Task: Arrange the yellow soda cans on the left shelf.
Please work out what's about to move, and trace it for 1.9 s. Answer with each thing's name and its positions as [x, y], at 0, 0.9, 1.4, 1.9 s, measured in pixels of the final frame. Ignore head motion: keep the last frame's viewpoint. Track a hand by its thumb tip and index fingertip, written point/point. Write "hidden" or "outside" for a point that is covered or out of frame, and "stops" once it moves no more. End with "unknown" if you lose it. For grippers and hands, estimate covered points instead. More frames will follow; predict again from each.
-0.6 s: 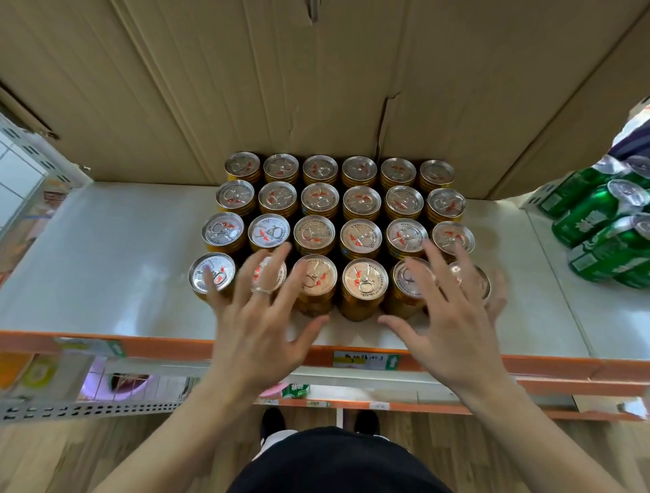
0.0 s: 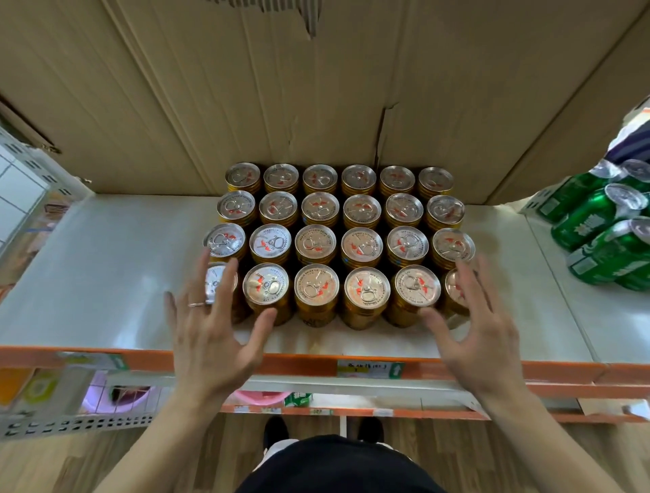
left hand: [268, 308]/[237, 262] [224, 190]/[255, 196] [215, 195]/[229, 198] [220, 235]/[214, 212]
right hand: [420, 308]/[456, 258] [466, 193]/[448, 192] [476, 194]/[476, 189] [455, 244]/[463, 205]

